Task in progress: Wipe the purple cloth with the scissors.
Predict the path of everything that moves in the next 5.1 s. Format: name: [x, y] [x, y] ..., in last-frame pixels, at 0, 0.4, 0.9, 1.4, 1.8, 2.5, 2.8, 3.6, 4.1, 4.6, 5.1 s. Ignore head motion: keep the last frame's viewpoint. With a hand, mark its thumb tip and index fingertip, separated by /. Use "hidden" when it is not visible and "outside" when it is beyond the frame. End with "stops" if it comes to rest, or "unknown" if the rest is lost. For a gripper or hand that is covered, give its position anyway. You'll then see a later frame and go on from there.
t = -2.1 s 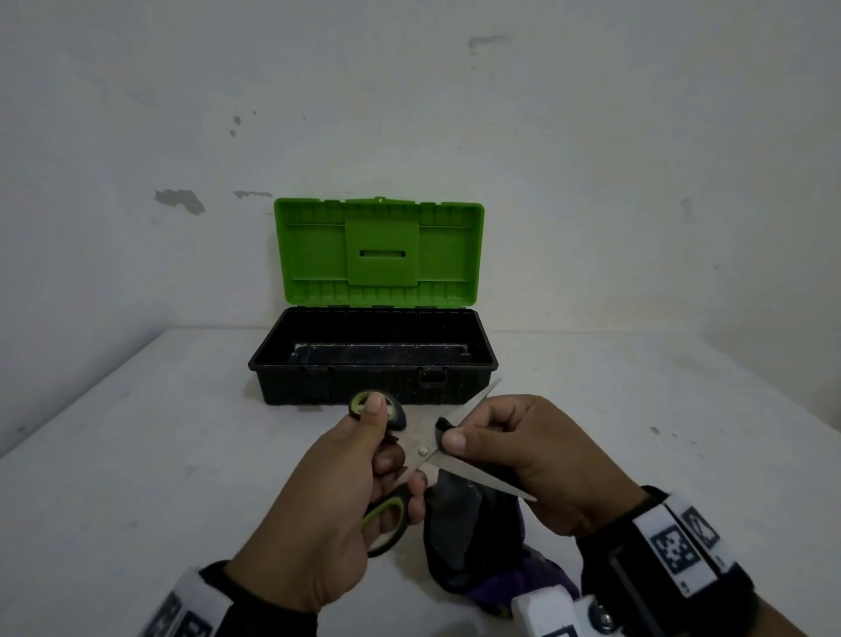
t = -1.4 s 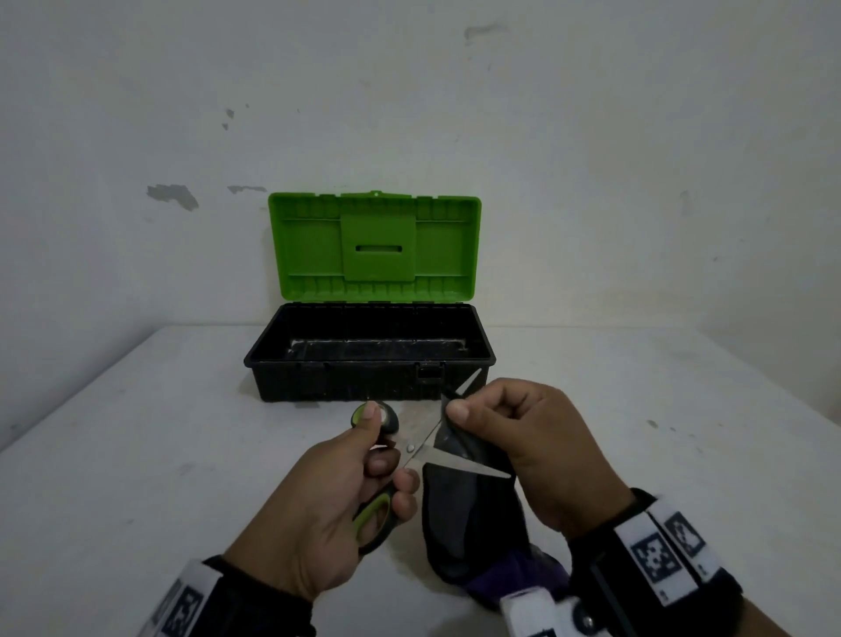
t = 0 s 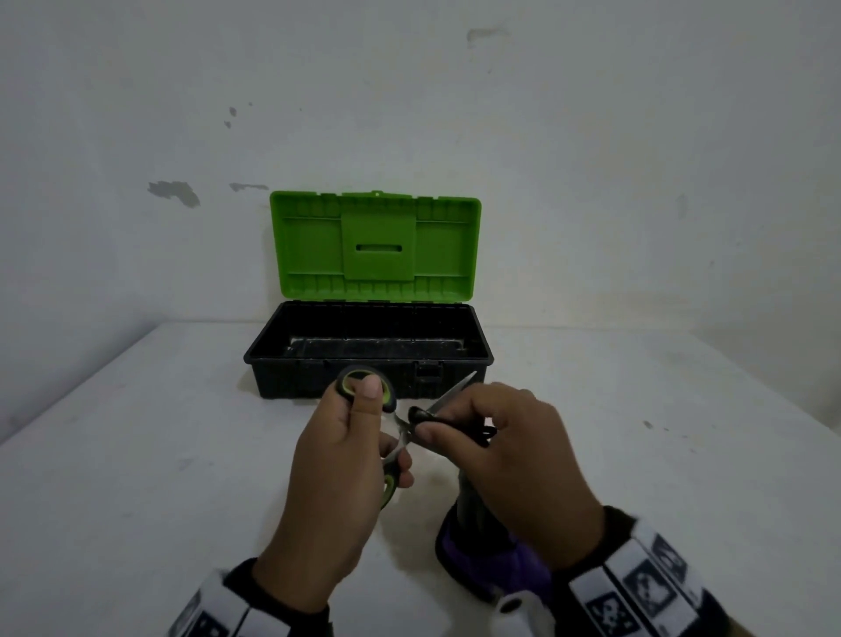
black and green handled scissors: [406, 433] [405, 436] [406, 438] [391, 417] [372, 446] [375, 427] [377, 427] [391, 441] [401, 441] [403, 432] [401, 432]
purple and grey cloth: [484, 539] [480, 538] [485, 519] [509, 496] [521, 509] [489, 518] [478, 517] [467, 541] [473, 535] stops
left hand: [371, 376]/[395, 401] [366, 380]/[387, 407] [371, 381]/[392, 408] [386, 436]/[388, 437] [382, 470]/[373, 471] [391, 460]/[369, 441] [367, 454]/[372, 435] [419, 472]/[394, 469] [423, 472]/[395, 470] [422, 464]/[393, 459] [423, 465]/[394, 459]
right hand: [414, 434]/[430, 441] [422, 418]/[441, 438] [457, 386]/[475, 415] [523, 365]/[534, 396] [564, 381]/[572, 409] [467, 402]/[478, 417] [446, 401]/[456, 413] [404, 424]/[415, 440] [426, 406]/[440, 427] [423, 405]/[440, 426] [426, 399]/[445, 425]

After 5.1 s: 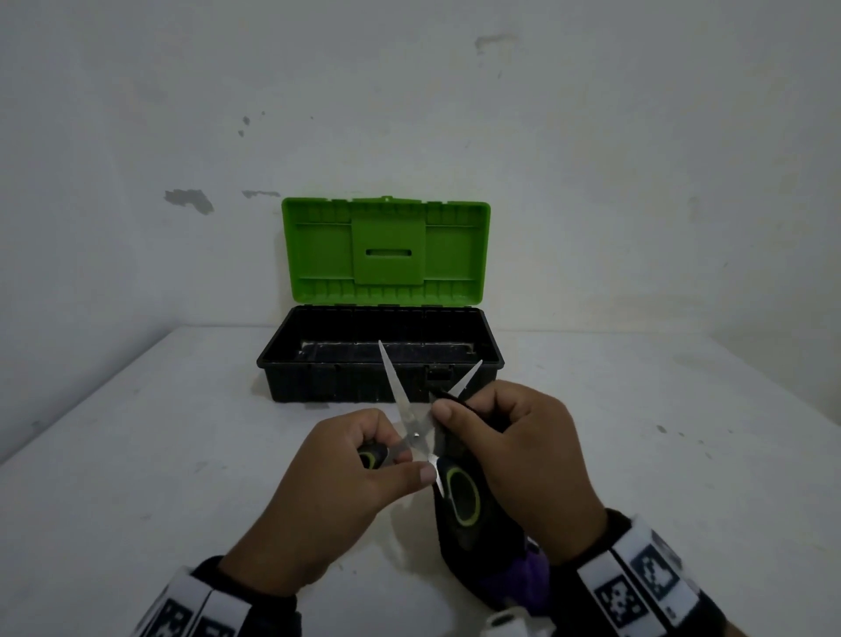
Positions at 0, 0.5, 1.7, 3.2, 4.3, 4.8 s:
black and green handled scissors: [415, 436] [418, 437] [420, 431] [428, 442] [424, 459] [429, 476]
purple and grey cloth: [489, 536] [491, 523] [486, 515] [504, 552] [507, 519] [515, 491]
left hand: [437, 469]/[408, 462] [439, 470]/[410, 461] [432, 453]/[413, 456] [445, 478]/[414, 471] [440, 498]/[402, 485] [448, 527]/[406, 512]
right hand: [440, 403]/[459, 429] [454, 391]/[470, 422] [448, 388]/[464, 417] [448, 437]/[461, 453] [478, 392]/[498, 424] [518, 364]/[528, 403]

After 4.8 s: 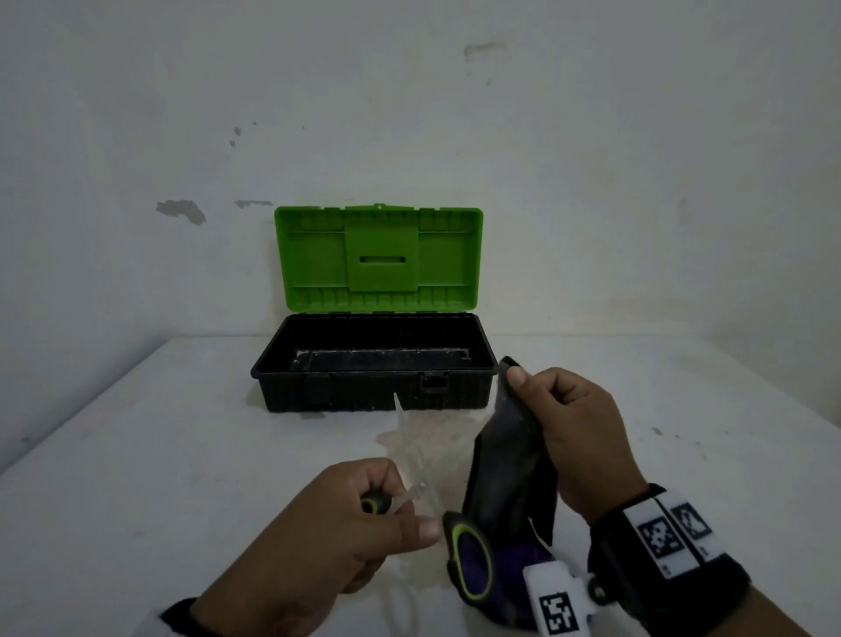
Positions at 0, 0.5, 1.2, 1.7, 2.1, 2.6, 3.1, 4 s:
black and green handled scissors: [422, 487] [408, 456] [414, 492] [405, 473] [408, 442] [415, 446] [414, 454] [412, 428]
purple and grey cloth: [510, 499] [534, 517] [506, 567] [498, 567] [485, 557] [482, 547] [488, 528] [476, 555]
left hand: [442, 538]/[400, 524] [369, 477]/[383, 474] [353, 420]/[390, 445] [364, 421]/[387, 428] [378, 392]/[386, 406] [375, 395]/[386, 412] [367, 402]/[383, 417] [405, 421]/[400, 424]
right hand: [511, 371]/[522, 410] [559, 384]/[572, 419] [429, 485]/[441, 480] [430, 482]/[418, 462] [427, 439]/[431, 428] [443, 423]/[465, 434] [469, 399]/[487, 420] [422, 417]/[442, 431]

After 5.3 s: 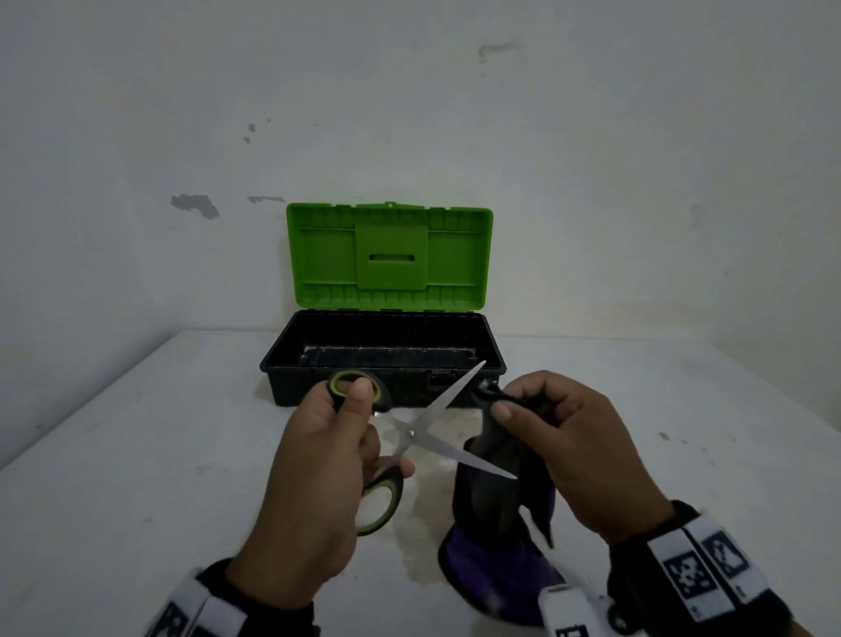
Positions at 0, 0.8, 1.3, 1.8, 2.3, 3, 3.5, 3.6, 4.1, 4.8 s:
black and green handled scissors: [411, 435] [415, 445] [412, 446] [409, 452] [434, 511] [431, 480] [439, 483] [440, 484] [423, 455] [429, 444]
purple and grey cloth: [499, 519] [495, 541] [509, 538] [514, 518] [512, 499] [505, 544] [514, 540] [518, 538] [565, 517] [526, 557]
left hand: [360, 382]/[381, 398] [375, 390]/[395, 404] [377, 393]/[400, 410] [378, 402]/[396, 421] [416, 436]/[421, 466] [430, 412]/[426, 436] [441, 415]/[431, 438] [436, 412]/[431, 434] [390, 391]/[401, 415] [381, 387]/[398, 403]
right hand: [495, 412]/[501, 409] [454, 433]/[457, 434] [472, 414]/[478, 419] [499, 386]/[507, 400] [513, 359]/[516, 374] [453, 488]/[442, 464] [463, 481]/[467, 491] [479, 477]/[485, 491] [587, 406]/[570, 431] [473, 446]/[474, 445]

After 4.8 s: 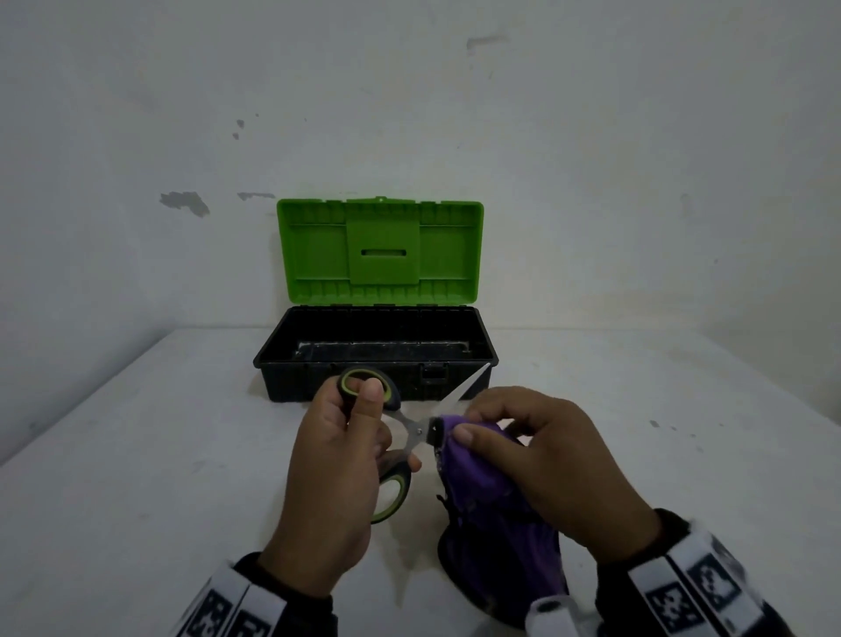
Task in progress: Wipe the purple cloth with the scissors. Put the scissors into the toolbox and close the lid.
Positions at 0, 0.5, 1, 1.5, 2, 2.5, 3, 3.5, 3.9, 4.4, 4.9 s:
black and green handled scissors: [418, 432] [419, 428] [415, 428] [403, 420] [368, 398] [386, 384] [402, 390] [410, 387] [412, 383] [391, 393] hidden
purple and grey cloth: [497, 525] [480, 528] [473, 528] [475, 528] [516, 536] [483, 533] stops
left hand: [370, 378]/[387, 393] [369, 379]/[390, 393] [379, 384]/[389, 399] [347, 376]/[368, 391] [301, 365]/[326, 369] [328, 367]/[349, 372] [353, 387]/[368, 389] [375, 398]/[376, 442] [391, 408]/[401, 440] [383, 422]/[389, 455] unknown
right hand: [461, 433]/[461, 432] [468, 442]/[462, 438] [433, 437]/[431, 452] [447, 435]/[440, 457] [527, 439]/[523, 464] [498, 432]/[500, 420] [419, 422]/[416, 456] [434, 416]/[441, 443] [418, 417]/[413, 442] [399, 420]/[397, 438] unknown

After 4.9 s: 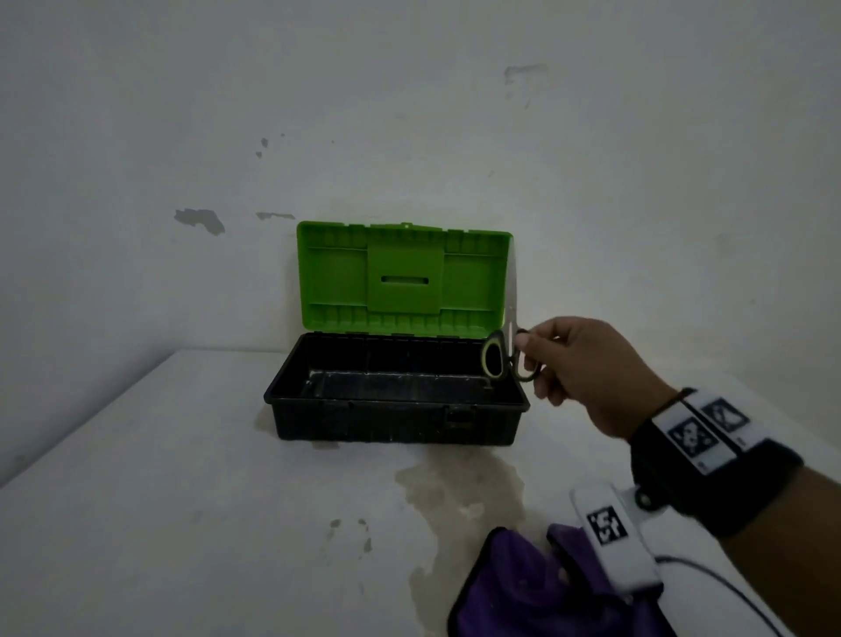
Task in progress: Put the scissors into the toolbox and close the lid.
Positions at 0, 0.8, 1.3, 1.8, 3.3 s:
green toolbox lid: [405, 280] [405, 280] [405, 280] hidden [397, 359]

